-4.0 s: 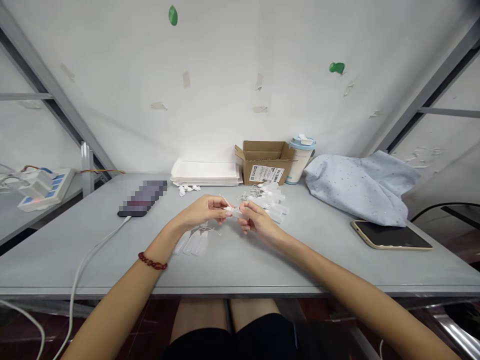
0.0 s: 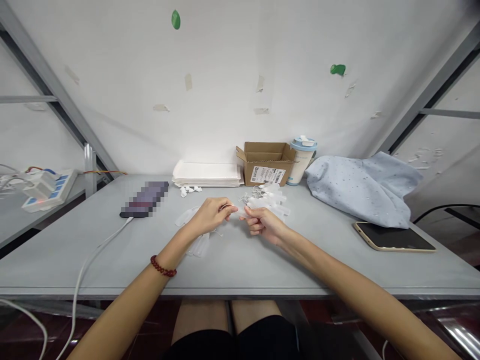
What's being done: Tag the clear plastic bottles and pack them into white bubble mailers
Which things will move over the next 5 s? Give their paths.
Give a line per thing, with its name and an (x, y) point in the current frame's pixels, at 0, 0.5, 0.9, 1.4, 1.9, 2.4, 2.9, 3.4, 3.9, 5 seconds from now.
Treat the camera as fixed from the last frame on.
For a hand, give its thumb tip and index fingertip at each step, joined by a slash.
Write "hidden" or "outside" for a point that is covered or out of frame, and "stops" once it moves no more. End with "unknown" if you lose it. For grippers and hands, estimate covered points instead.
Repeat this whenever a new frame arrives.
clear plastic bottle: (243, 212) (245, 203) (257, 193) (265, 194) hidden hidden hidden hidden hidden hidden
clear plastic bottle: (203, 246) (203, 246) (203, 246) (203, 246) (203, 246) (203, 244) (207, 245) (221, 220) (225, 216) (234, 212)
small white bottle cap: hidden hidden hidden hidden hidden (192, 192) (206, 195) (216, 202) (224, 208) (227, 209)
left hand: (237, 207)/(233, 215) (227, 197)/(225, 204) (184, 193)/(187, 191) (185, 198)/(188, 199) (183, 199)/(184, 195) (198, 193)/(195, 198) (212, 197)/(209, 197) (219, 203)/(218, 203) (224, 208)/(225, 205) (229, 207)/(228, 208)
right hand: (243, 206)/(243, 218) (247, 198)/(247, 211) (259, 190)/(260, 200) (266, 197)/(262, 189) (221, 244)/(214, 231) (207, 259)/(202, 244) (208, 256)/(206, 248) (222, 238)/(218, 233) (231, 227)/(224, 224) (244, 215)/(231, 217)

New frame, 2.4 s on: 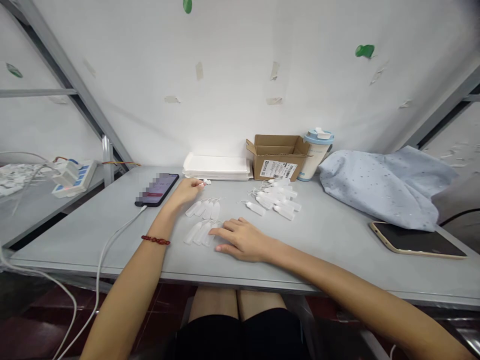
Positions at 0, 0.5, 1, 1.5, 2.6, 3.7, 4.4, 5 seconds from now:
clear plastic bottle: (211, 235) (215, 236) (229, 212) (233, 209) (243, 205) stops
small white bottle cap: (201, 184) (215, 187) (224, 195) (232, 201) (235, 202) stops
left hand: (206, 186)/(204, 190) (220, 189)/(218, 189) (227, 195)/(227, 195) (233, 201)/(233, 198) (238, 200)/(236, 201) (240, 203)/(240, 203) (243, 205)/(238, 212) (244, 196)/(238, 213)
right hand: (215, 249)/(210, 234) (216, 247)/(214, 238) (230, 230)/(226, 225) (239, 220)/(232, 217) (253, 208)/(239, 210) (252, 207)/(241, 208) (255, 206)/(247, 211) (250, 206)/(245, 204)

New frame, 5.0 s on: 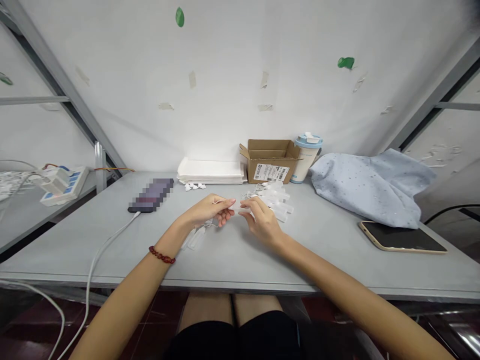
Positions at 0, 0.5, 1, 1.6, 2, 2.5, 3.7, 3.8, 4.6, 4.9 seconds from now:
clear plastic bottle: (239, 207) (241, 209) (243, 208) (240, 209) (238, 204) (261, 193) hidden hidden hidden hidden
clear plastic bottle: (197, 238) (197, 238) (197, 238) (197, 238) (197, 238) (197, 238) (197, 238) (197, 238) (197, 238) (205, 234)
small white bottle cap: (233, 205) (234, 208) (238, 207) (233, 208) (230, 202) (254, 190) hidden hidden hidden hidden
left hand: (237, 200)/(233, 216) (240, 204)/(231, 216) (241, 207)/(234, 215) (239, 200)/(232, 213) (233, 196)/(227, 207) (190, 188)/(191, 191) (187, 195)/(186, 198) (188, 195)/(187, 196) (210, 190)/(210, 188) (211, 188)/(212, 189)
right hand: (243, 209)/(239, 207) (244, 210)/(238, 207) (243, 205)/(250, 217) (242, 208)/(238, 208) (243, 206)/(238, 201) (260, 193)/(257, 188) (243, 212)/(238, 209) (238, 219)/(232, 215) (196, 260)/(190, 241) (202, 254)/(201, 243)

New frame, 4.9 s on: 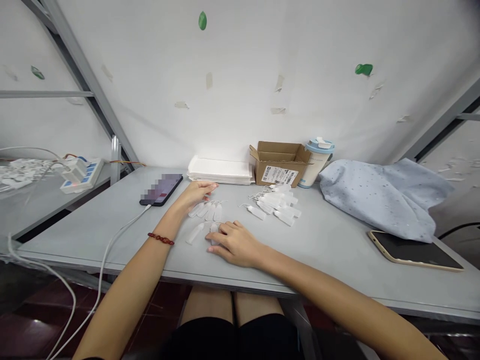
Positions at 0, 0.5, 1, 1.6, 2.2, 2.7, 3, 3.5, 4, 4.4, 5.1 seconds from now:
clear plastic bottle: (213, 231) (221, 227) (228, 210) (230, 205) (236, 202) (240, 202) (246, 204) stops
small white bottle cap: (215, 186) (220, 191) (225, 198) (228, 200) (231, 199) (233, 199) (238, 201) (236, 201) (238, 201) stops
left hand: (220, 186)/(220, 187) (224, 193)/(221, 190) (228, 195)/(227, 198) (230, 197)/(230, 199) (232, 198)/(232, 199) (236, 198)/(237, 200) (240, 201)/(240, 204) (241, 197)/(233, 211) (241, 199)/(239, 207) (241, 199)/(233, 211) (242, 201)/(239, 207)
right hand: (208, 250)/(207, 239) (214, 243)/(214, 235) (227, 225)/(221, 218) (235, 217)/(228, 213) (241, 201)/(238, 200) (241, 204)/(240, 201) (242, 206)/(241, 204) (242, 208)/(240, 202) (242, 206)/(242, 204) (242, 208)/(241, 203) (244, 201)/(242, 213)

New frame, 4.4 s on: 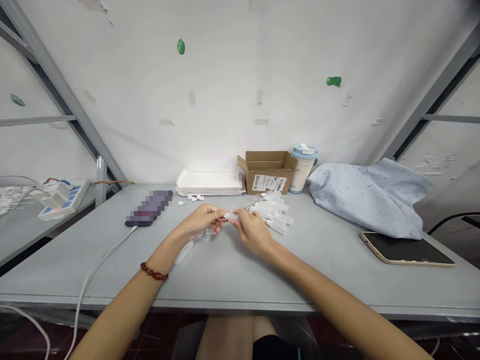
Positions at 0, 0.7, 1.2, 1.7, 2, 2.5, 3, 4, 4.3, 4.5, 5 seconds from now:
clear plastic bottle: (234, 217) (235, 219) (235, 215) (237, 216) (238, 217) (235, 216) (237, 217) (265, 189) (268, 196) stops
small white bottle cap: (227, 216) (229, 216) (227, 213) (230, 214) (231, 215) (228, 212) (231, 215) (259, 185) hidden hidden hidden
left hand: (230, 212)/(223, 225) (231, 215)/(229, 221) (229, 210)/(227, 221) (232, 209)/(226, 223) (233, 216)/(232, 222) (233, 208)/(226, 223) (235, 213)/(226, 225) (181, 204)/(182, 199) (184, 209)/(190, 203) stops
right hand: (232, 221)/(232, 216) (233, 214)/(233, 226) (234, 218)/(233, 217) (235, 214)/(235, 223) (237, 210)/(243, 225) (235, 213)/(239, 225) (237, 208)/(238, 225) (268, 191)/(261, 191) (271, 196)/(270, 194) stops

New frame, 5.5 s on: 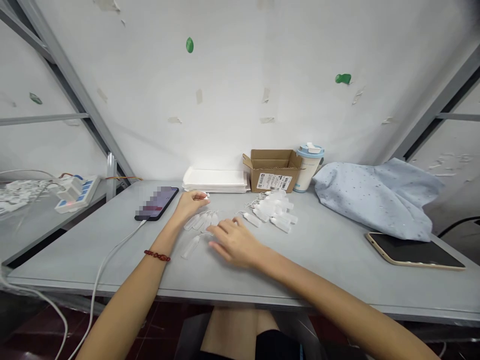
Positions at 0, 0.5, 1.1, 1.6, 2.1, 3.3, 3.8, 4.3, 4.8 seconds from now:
clear plastic bottle: (191, 246) (195, 248) (230, 224) (234, 212) (232, 216) (238, 216) stops
small white bottle cap: (206, 197) (208, 198) (214, 198) (227, 205) (230, 209) stops
left hand: (213, 200)/(208, 198) (216, 201)/(210, 198) (219, 199)/(215, 198) (229, 207)/(229, 204) (231, 212)/(232, 207) (233, 207)/(233, 214) (235, 216)/(236, 214) (234, 207)/(231, 214) (233, 209)/(231, 214)
right hand: (211, 244)/(209, 232) (188, 263)/(198, 256) (222, 236)/(226, 233) (237, 225)/(230, 225) (239, 230)/(230, 230) (237, 215)/(240, 214) (238, 213)/(242, 214) (235, 219)/(240, 211) (238, 216)/(242, 227)

